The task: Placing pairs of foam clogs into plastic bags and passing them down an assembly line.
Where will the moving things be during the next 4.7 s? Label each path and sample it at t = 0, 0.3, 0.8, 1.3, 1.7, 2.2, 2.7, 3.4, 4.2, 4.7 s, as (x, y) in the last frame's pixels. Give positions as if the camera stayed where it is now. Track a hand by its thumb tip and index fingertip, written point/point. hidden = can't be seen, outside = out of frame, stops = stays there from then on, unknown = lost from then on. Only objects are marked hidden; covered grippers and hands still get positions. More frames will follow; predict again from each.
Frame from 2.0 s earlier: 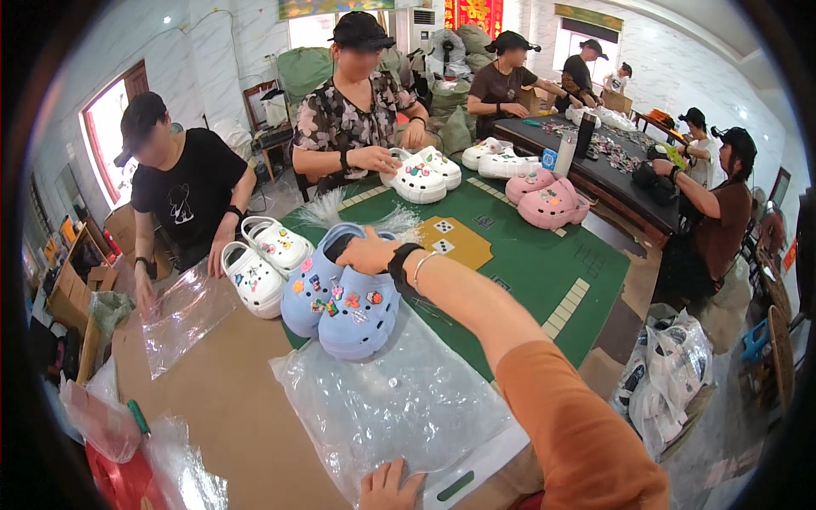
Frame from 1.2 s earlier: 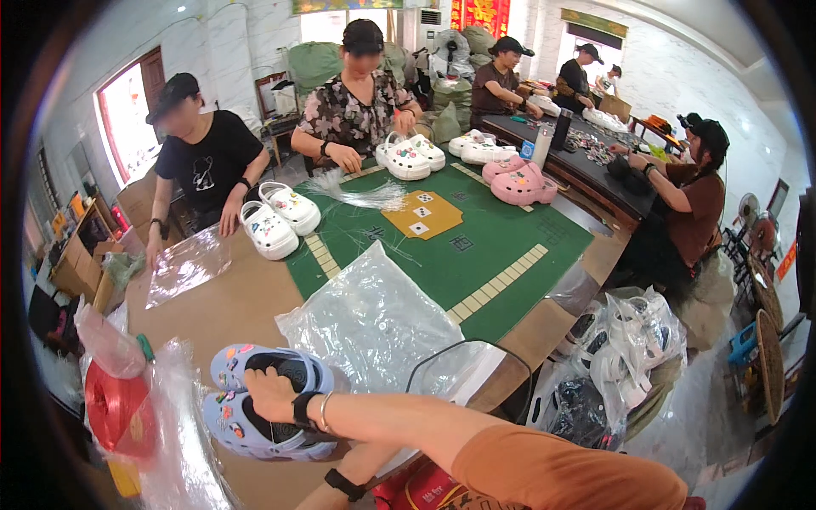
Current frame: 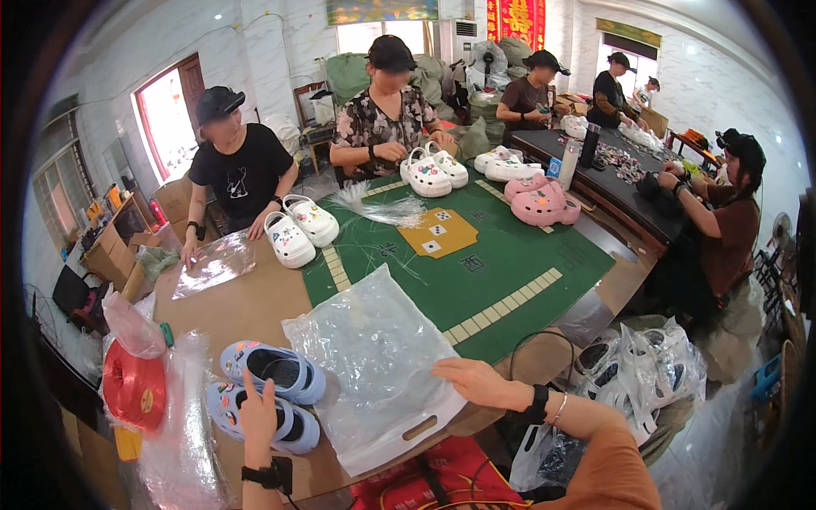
pair of blue foam clogs with charms: (265, 395) (264, 392) (257, 405) (243, 401) (354, 469) (341, 431) (346, 410) (353, 407) (345, 374) (284, 330)
plastic bag with white handle strip: (374, 363) (374, 367) (375, 368) (374, 367) (332, 350) (349, 337) (353, 332) (358, 336) (338, 314) (314, 338)
left hand: (269, 384)/(254, 375) (283, 380)/(270, 384) (247, 434)/(229, 421) (228, 417)/(229, 409) (308, 461)/(316, 450) (328, 435)/(316, 438) (354, 422)/(328, 405) (297, 406)/(295, 389) (270, 392)/(272, 377) (196, 366)/(195, 336)
right hand: (455, 380)/(436, 372) (457, 384)/(437, 377) (458, 390)/(438, 383) (451, 362)/(438, 340) (407, 390)/(391, 359) (416, 404)/(381, 377) (420, 416)/(392, 381) (420, 423)/(406, 399) (408, 339)/(410, 338) (394, 260)/(388, 259)

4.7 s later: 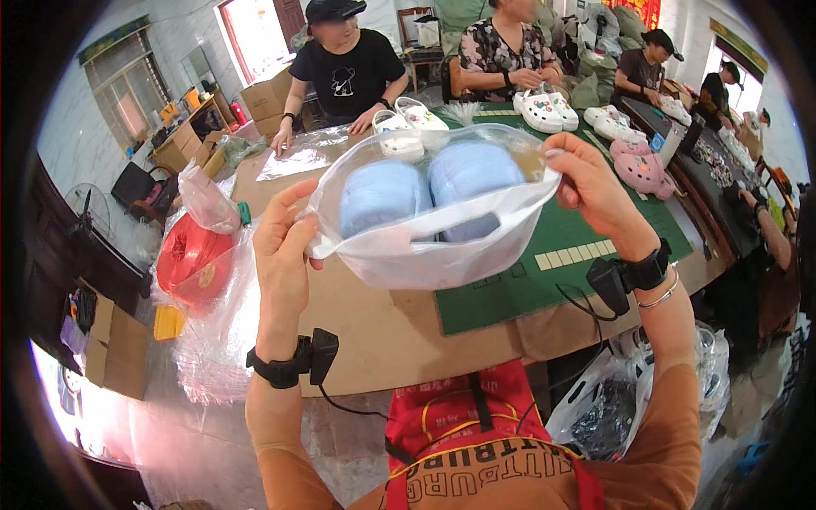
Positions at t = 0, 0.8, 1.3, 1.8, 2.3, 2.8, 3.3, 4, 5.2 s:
pair of blue foam clogs with charms: (431, 194) (426, 245) (439, 264) (433, 274) (713, 261) (739, 342) (726, 349) (727, 372) (744, 182)
plastic bag with white handle strip: (431, 223) (425, 269) (441, 290) (432, 295) (666, 254) (730, 332) (723, 351) (720, 369) (745, 181)
left hand: (310, 217)/(318, 186) (330, 319)/(333, 308) (433, 375)/(439, 332) (411, 371)/(423, 356) (422, 367)/(433, 355) (473, 371)/(495, 370) (463, 387)/(483, 376) (454, 385)/(472, 380) (492, 368)/(511, 348)
right hand: (550, 157)/(544, 156) (532, 293)/(523, 310) (515, 341)/(522, 316) (479, 342)/(467, 352) (642, 268)/(614, 274) (718, 351)/(708, 345) (707, 394)/(709, 395) (702, 403)/(694, 397) (672, 224)/(676, 218)

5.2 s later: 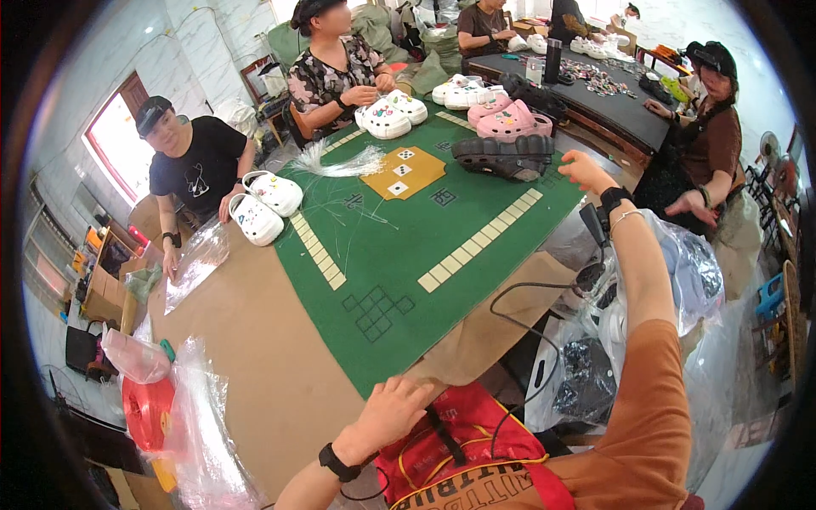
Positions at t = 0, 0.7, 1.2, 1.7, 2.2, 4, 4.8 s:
black foam clog with charms: (504, 156) (501, 151) (410, 237) (375, 326) (378, 326) (491, 178) (491, 178)
crumpled clear plastic bag: hidden hidden (413, 237) (386, 339) (376, 289) (393, 341) (426, 323)
left hand: (422, 415)/(431, 390) (421, 399)/(422, 351) (407, 358)/(396, 320) (364, 339)/(362, 323) (388, 355)/(370, 325) (387, 370)/(402, 335) (412, 329)/(408, 303)
right hand: (557, 170)/(560, 161) (538, 159)/(537, 142) (436, 225)/(429, 216) (392, 330)/(396, 315) (384, 256)/(374, 260) (520, 165)/(518, 150) (468, 311)/(421, 266)

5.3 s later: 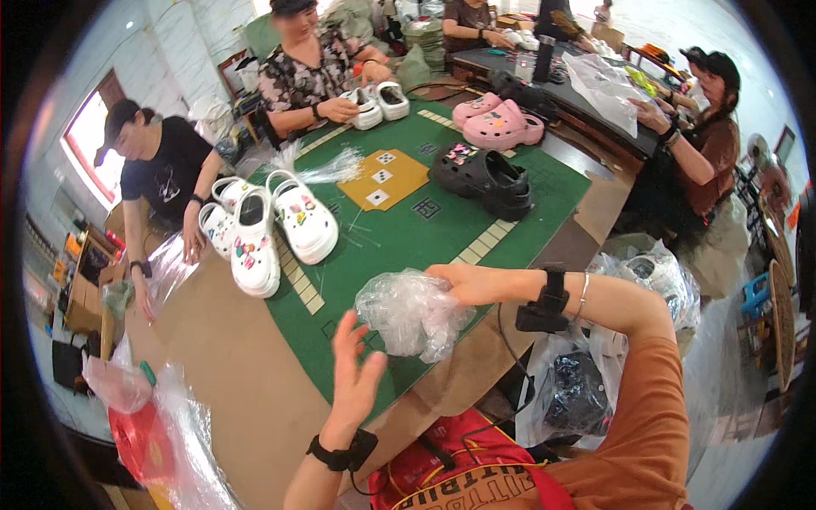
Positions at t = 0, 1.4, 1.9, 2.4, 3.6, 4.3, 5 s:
crumpled clear plastic bag: (413, 314) (393, 299) (378, 319) (366, 330) (408, 401) (436, 353) (418, 354)
left hand: (384, 356)/(345, 316) (374, 350)/(323, 307) (336, 343)/(330, 328) (350, 353)/(328, 309) (359, 409)/(336, 361) (352, 397)/(341, 360) (345, 400)/(354, 370)
right hand: (437, 311)/(416, 290) (418, 245)/(419, 243) (427, 253)/(420, 240) (384, 329)/(358, 304) (423, 351)/(400, 351) (487, 282)/(466, 270) (481, 279)/(474, 267)

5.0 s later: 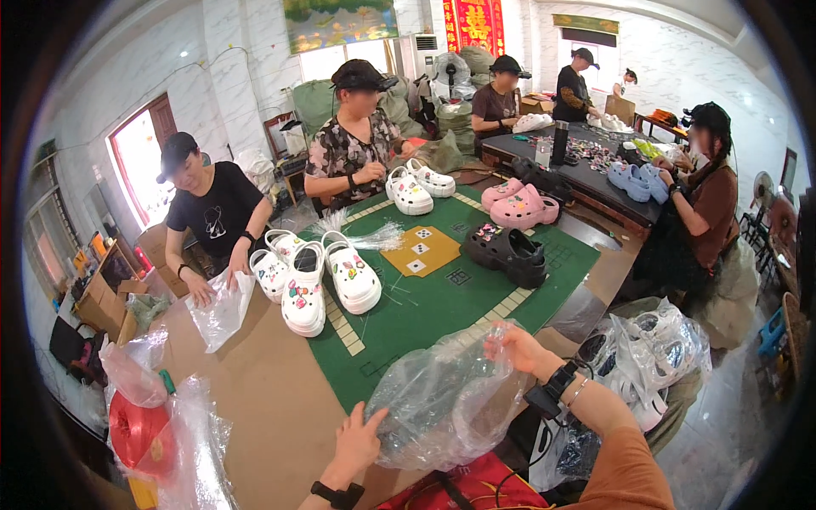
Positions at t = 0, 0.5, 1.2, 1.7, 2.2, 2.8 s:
crumpled clear plastic bag: (444, 398) (433, 372) (423, 374) (403, 380) (412, 419) (413, 444)
left hand: (372, 435)/(384, 409) (380, 421)/(355, 390) (356, 417)/(341, 391) (404, 434)/(413, 417) (421, 480)/(430, 470) (391, 411)/(381, 393)
right hand: (500, 337)/(495, 328) (479, 386)/(484, 358) (496, 373)/(485, 372) (488, 383)/(466, 373) (486, 365)/(473, 351) (479, 387)/(481, 379)

